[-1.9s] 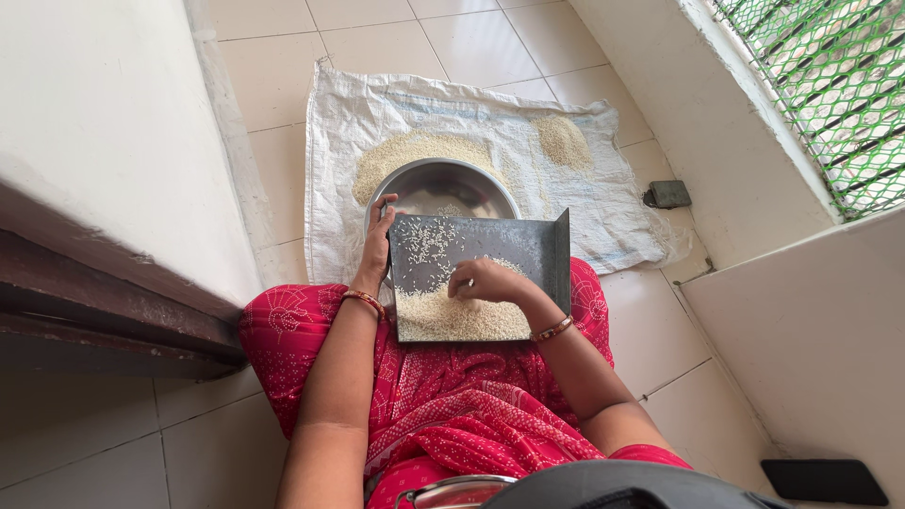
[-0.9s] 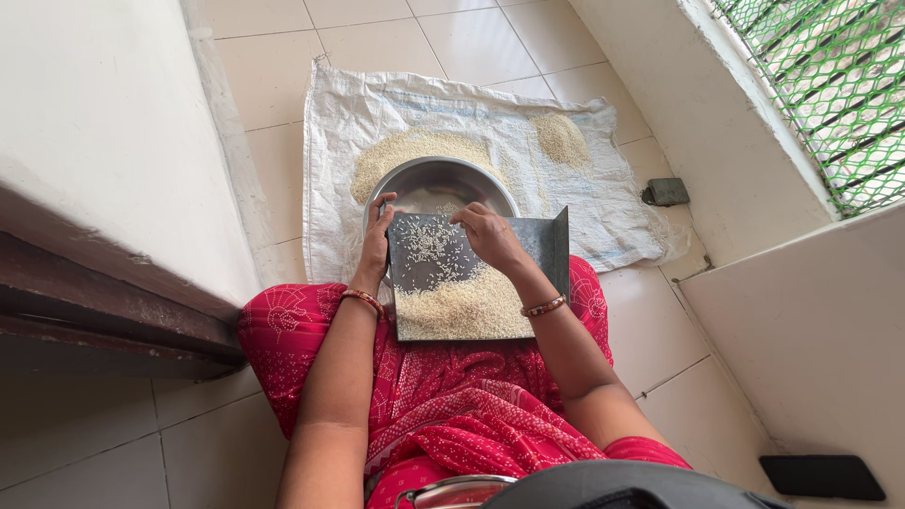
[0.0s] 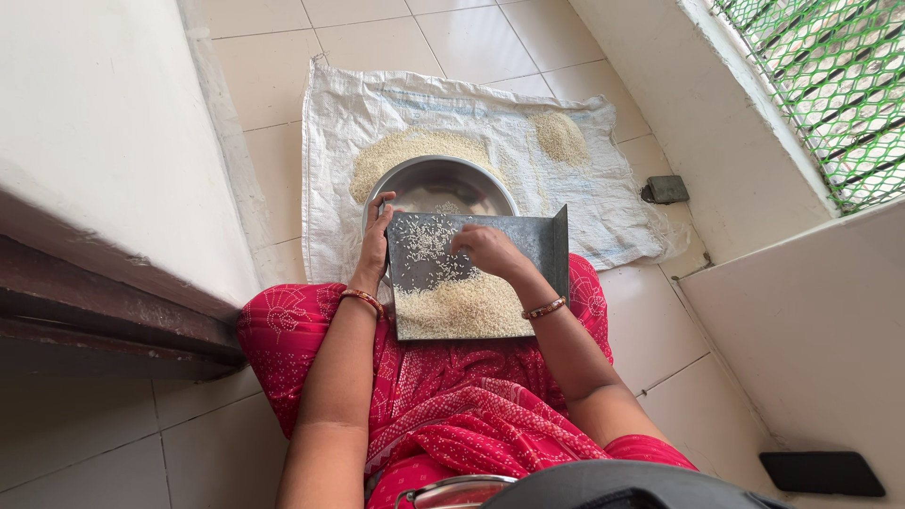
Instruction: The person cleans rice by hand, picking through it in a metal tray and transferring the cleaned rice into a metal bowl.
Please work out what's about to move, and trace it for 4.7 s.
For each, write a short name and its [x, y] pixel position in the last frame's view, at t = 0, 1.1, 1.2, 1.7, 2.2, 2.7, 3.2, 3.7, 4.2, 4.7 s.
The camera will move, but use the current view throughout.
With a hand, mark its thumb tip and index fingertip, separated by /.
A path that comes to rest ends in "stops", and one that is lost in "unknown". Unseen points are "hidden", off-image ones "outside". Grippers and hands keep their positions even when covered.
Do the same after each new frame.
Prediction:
right hand: [461, 247]/[451, 252] [433, 254]/[436, 252] [434, 254]/[437, 251] [429, 255]/[435, 253] [406, 228]/[410, 225] [459, 210]/[447, 207] [485, 225]/[475, 222] [448, 230]/[439, 224] [451, 269]/[442, 275] [443, 273]/[438, 279]

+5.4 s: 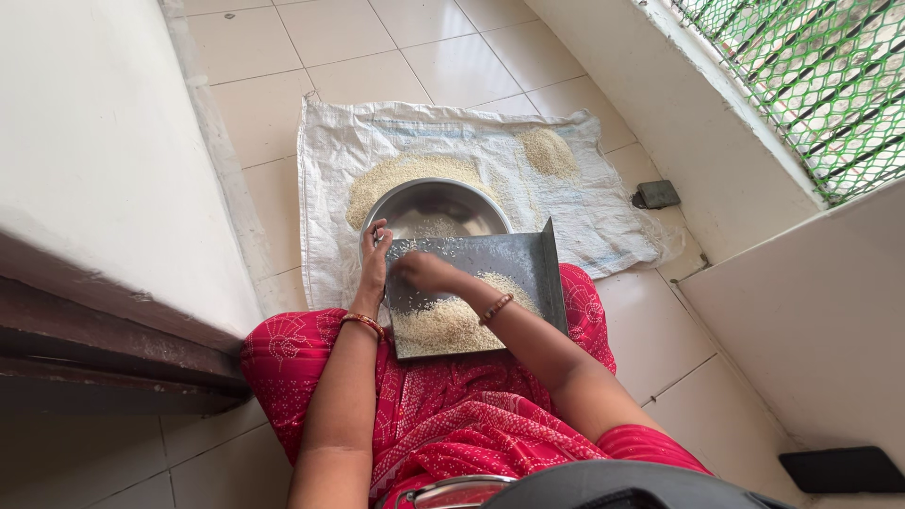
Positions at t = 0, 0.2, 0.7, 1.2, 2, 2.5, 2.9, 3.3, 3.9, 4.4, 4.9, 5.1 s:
dark metal tray: [472, 293] [472, 293] [472, 294] [465, 294] [464, 296] [495, 275] [425, 259] [425, 258] [418, 242] [491, 255] [499, 250] [455, 250]
left hand: [387, 232]/[384, 221] [382, 229]/[382, 221] [380, 230]/[381, 220] [388, 247]/[376, 222] [388, 314]/[368, 288] [409, 278]/[393, 262] [316, 269]/[332, 258] [323, 270]/[329, 257] [314, 270]/[313, 270] [401, 258]/[402, 256] [429, 255]/[399, 232] [362, 259]/[353, 247]
right hand: [403, 273]/[398, 270] [412, 246]/[406, 233] [416, 237]/[414, 225] [453, 245]/[451, 228] [551, 287]/[556, 246] [576, 272]/[580, 245] [513, 274]/[525, 236] [515, 261]/[524, 225] [507, 237]/[511, 209] [580, 254]/[581, 225] [574, 271]/[582, 224] [551, 267]/[554, 217]

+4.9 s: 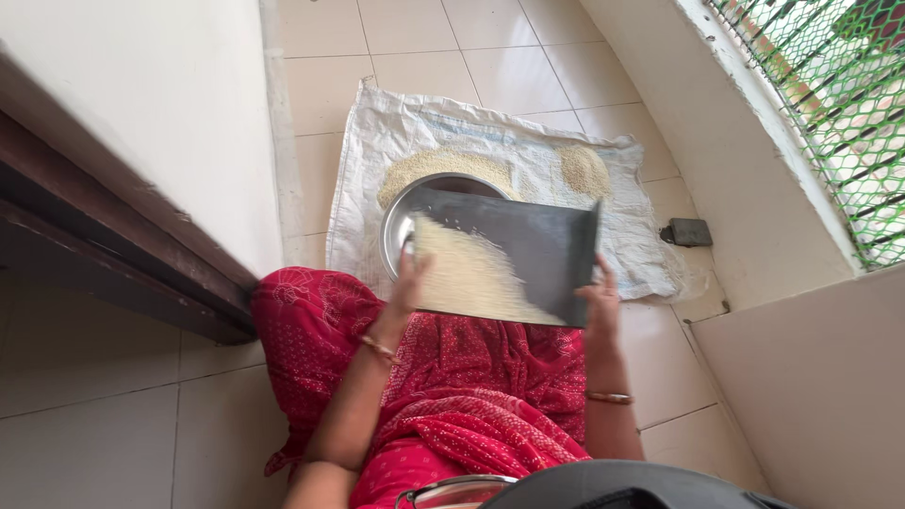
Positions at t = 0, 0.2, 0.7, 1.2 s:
dark metal tray: [502, 257] [461, 249] [490, 270] [464, 298]
left hand: [434, 248]/[412, 224] [374, 241]/[369, 231] [416, 262]/[399, 246] [387, 236]/[377, 233]
right hand: [571, 290]/[587, 248] [549, 282]/[560, 235] [568, 304]/[581, 264] [546, 327]/[552, 284]

